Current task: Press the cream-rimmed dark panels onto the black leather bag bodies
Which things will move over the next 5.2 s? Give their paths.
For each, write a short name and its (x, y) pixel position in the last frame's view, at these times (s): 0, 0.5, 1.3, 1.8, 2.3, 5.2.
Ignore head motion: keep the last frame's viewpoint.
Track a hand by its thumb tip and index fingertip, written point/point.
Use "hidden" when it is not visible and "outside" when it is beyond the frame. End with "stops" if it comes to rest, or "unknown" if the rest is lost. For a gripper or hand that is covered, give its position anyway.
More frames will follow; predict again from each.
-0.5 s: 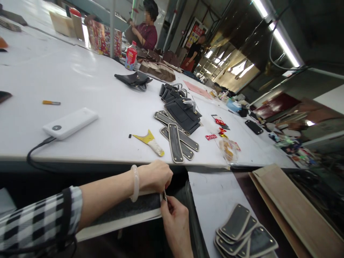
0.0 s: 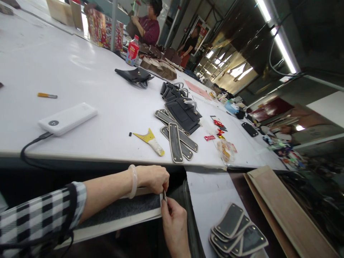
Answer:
black leather bag with cream-rimmed panel: (112, 214) (111, 215) (111, 215) (115, 211) (110, 215) (119, 212)
left hand: (161, 190)/(167, 197) (162, 192)/(166, 198) (158, 194)/(163, 201) (157, 191)/(166, 193) (113, 186)/(117, 185) (142, 211)/(152, 192)
right hand: (163, 198)/(159, 209) (163, 204)/(159, 203) (165, 197)/(167, 214) (161, 201)/(160, 194) (155, 204)/(161, 195) unknown

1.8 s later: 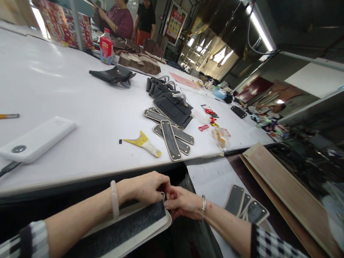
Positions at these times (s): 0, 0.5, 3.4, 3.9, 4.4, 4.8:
black leather bag with cream-rimmed panel: (116, 233) (110, 240) (121, 232) (120, 223) (120, 225) (121, 230)
left hand: (158, 198)/(169, 197) (106, 208)/(112, 204) (146, 222)/(153, 199) (147, 206)/(151, 200) (143, 218)/(150, 208) (99, 229)/(110, 210)
right hand: (164, 207)/(163, 198) (158, 212)/(164, 199) unknown

